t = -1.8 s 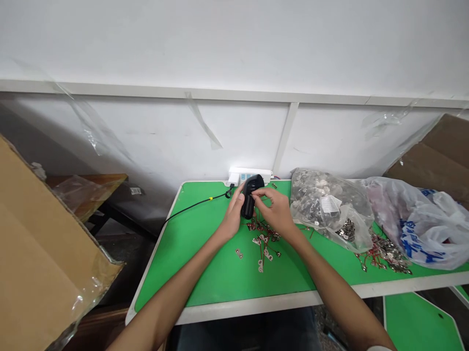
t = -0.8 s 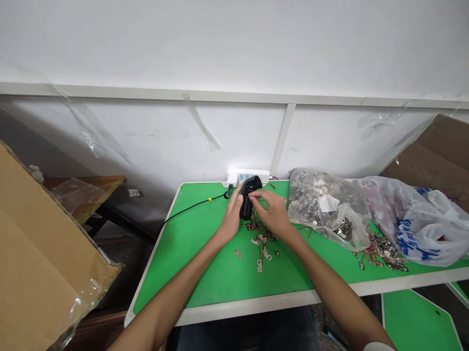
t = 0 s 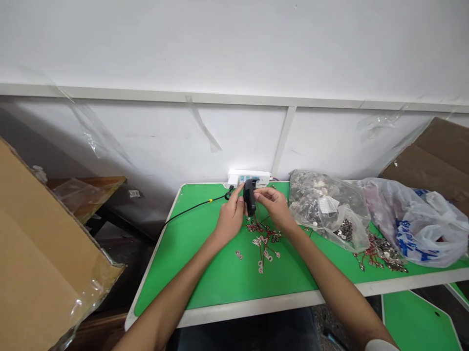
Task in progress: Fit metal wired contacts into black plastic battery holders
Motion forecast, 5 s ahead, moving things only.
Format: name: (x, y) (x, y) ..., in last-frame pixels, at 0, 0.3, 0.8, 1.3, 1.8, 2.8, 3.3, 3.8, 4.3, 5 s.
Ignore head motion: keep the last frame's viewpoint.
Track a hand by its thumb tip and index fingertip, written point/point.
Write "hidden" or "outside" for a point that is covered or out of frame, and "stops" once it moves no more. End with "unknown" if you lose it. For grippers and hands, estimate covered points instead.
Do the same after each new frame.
black plastic battery holder: (250, 197) (257, 198) (257, 202) (258, 205) (258, 202) (258, 202) (258, 203) (258, 202) (249, 198) (249, 206)
left hand: (244, 197)/(244, 184) (248, 207)/(246, 186) (254, 213)/(255, 191) (255, 216)/(258, 194) (256, 216)/(257, 190) (256, 213)/(251, 190) (254, 213)/(253, 193) (254, 213)/(255, 193) (250, 212)/(250, 188) (252, 206)/(253, 193)
right hand: (255, 195)/(254, 194) (259, 195)/(257, 192) (259, 199)/(258, 198) (260, 203)/(260, 201) (261, 200)/(259, 199) (262, 194)/(261, 194) (258, 197)/(259, 200) (257, 199)/(258, 200) (256, 196)/(255, 197) (260, 206)/(252, 192)

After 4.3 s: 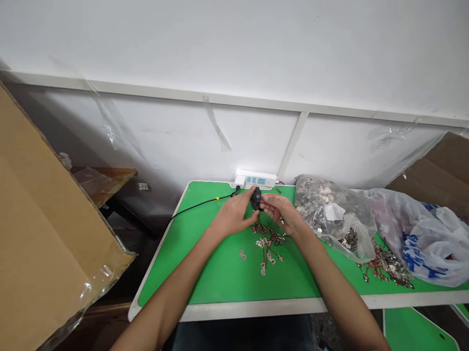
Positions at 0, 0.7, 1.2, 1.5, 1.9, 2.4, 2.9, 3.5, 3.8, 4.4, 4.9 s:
black plastic battery holder: (256, 199) (255, 206) (254, 209) (254, 210) (254, 212) (254, 213) (254, 213) (251, 206) (253, 208) stops
metal contact with red wire: hidden (255, 194) (256, 197) (255, 198) (256, 200) (255, 200) (255, 200) (253, 195) (253, 200) (254, 205) (256, 206)
left hand: (256, 213)/(257, 189) (258, 207)/(260, 194) (256, 209)/(260, 196) (258, 211)/(261, 204) (258, 212)/(258, 210) (259, 213)/(257, 210) (257, 213)/(257, 209) (250, 201)/(256, 204) (252, 202)/(258, 205) (253, 205)/(251, 205) (254, 205)/(253, 206)
right hand: (263, 197)/(261, 198) (266, 208)/(259, 193) (258, 210)/(259, 197) (257, 212)/(259, 197) (258, 213)/(257, 203) (258, 213)/(257, 204) (259, 213)/(257, 205) (259, 205)/(263, 194) (257, 204)/(258, 203) (254, 206)/(255, 209) (255, 207)/(256, 208)

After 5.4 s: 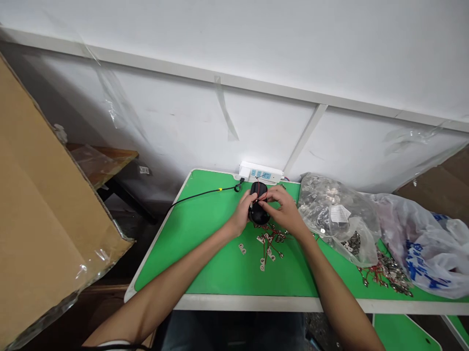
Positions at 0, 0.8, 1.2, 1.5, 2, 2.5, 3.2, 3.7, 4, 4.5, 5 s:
left hand: (259, 195)/(261, 193) (260, 193)/(262, 196) (260, 194)/(264, 197) (268, 199)/(268, 196) (267, 199)/(266, 201) (267, 206)/(267, 208) (255, 187)/(269, 194) (255, 187)/(267, 194) (256, 188)/(265, 194) (256, 195)/(260, 192) (260, 197)/(260, 193)
right hand: (261, 202)/(260, 200) (265, 199)/(262, 195) (267, 201)/(265, 197) (271, 195)/(268, 192) (269, 199)/(265, 192) (269, 203)/(268, 201) (268, 198)/(267, 199) (265, 200)/(264, 200) (265, 200)/(263, 200) (262, 203)/(259, 203) (265, 200)/(263, 190)

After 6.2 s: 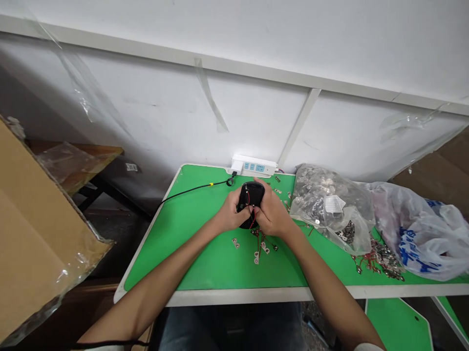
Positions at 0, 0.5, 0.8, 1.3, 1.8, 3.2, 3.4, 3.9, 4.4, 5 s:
black plastic battery holder: (250, 204) (251, 204) (250, 203) (250, 203) (251, 203) (251, 206) (251, 206) (251, 200) (254, 196) (257, 193)
left hand: (256, 207)/(258, 195) (258, 209)/(256, 201) (258, 209)/(259, 196) (257, 209)/(259, 194) (257, 210)/(258, 194) (258, 206)/(256, 203) (258, 207)/(257, 201) (254, 202)/(254, 192) (248, 208)/(255, 182) (255, 205)/(257, 179)
right hand: (253, 208)/(252, 180) (254, 208)/(247, 190) (253, 208)/(246, 192) (253, 207)/(247, 193) (254, 208)/(248, 192) (254, 210)/(248, 190) (255, 210)/(248, 191) (255, 204)/(250, 187) (256, 192)/(254, 194) (258, 188)/(260, 196)

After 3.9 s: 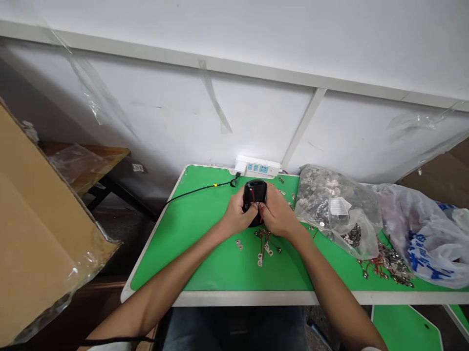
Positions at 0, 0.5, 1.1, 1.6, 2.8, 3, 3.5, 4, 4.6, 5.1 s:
black plastic battery holder: (254, 202) (258, 198) (260, 194) (258, 196) (258, 196) (259, 193) (255, 189) (265, 203) (265, 201) (264, 197)
metal contact with red wire: (254, 199) hidden hidden hidden hidden hidden (256, 181) (255, 199) (253, 220) (263, 208)
left hand: (258, 203)/(258, 193) (252, 209)/(259, 184) (259, 206)/(261, 180) (261, 204)/(259, 185) (258, 204)/(259, 185) (258, 202)/(260, 182) (251, 189)/(254, 178) (268, 213)/(268, 196) (270, 209)/(270, 192) (268, 206)/(267, 188)
right hand: (259, 205)/(253, 188) (260, 194)/(257, 196) (262, 190)/(264, 197) (260, 189)/(261, 193) (260, 189)/(261, 193) (261, 188)/(262, 192) (270, 184)/(267, 190) unknown

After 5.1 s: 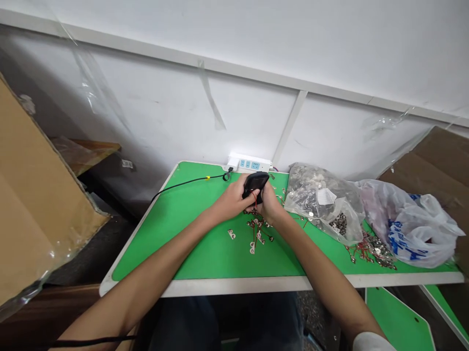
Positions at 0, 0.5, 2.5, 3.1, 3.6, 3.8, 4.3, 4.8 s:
black plastic battery holder: (255, 186) (260, 196) hidden hidden hidden hidden hidden hidden
black plastic battery holder: hidden hidden hidden (245, 175) (232, 169) (236, 169) (242, 171) (238, 167)
metal contact with red wire: hidden hidden hidden hidden hidden (239, 190) (256, 179) (246, 186)
left hand: (258, 193)/(257, 178) (255, 201)/(262, 185) (258, 190)/(263, 206) (237, 168)/(249, 177) (233, 171)/(234, 173) (242, 180)/(241, 176) (250, 192)/(245, 175) (248, 189)/(243, 172)

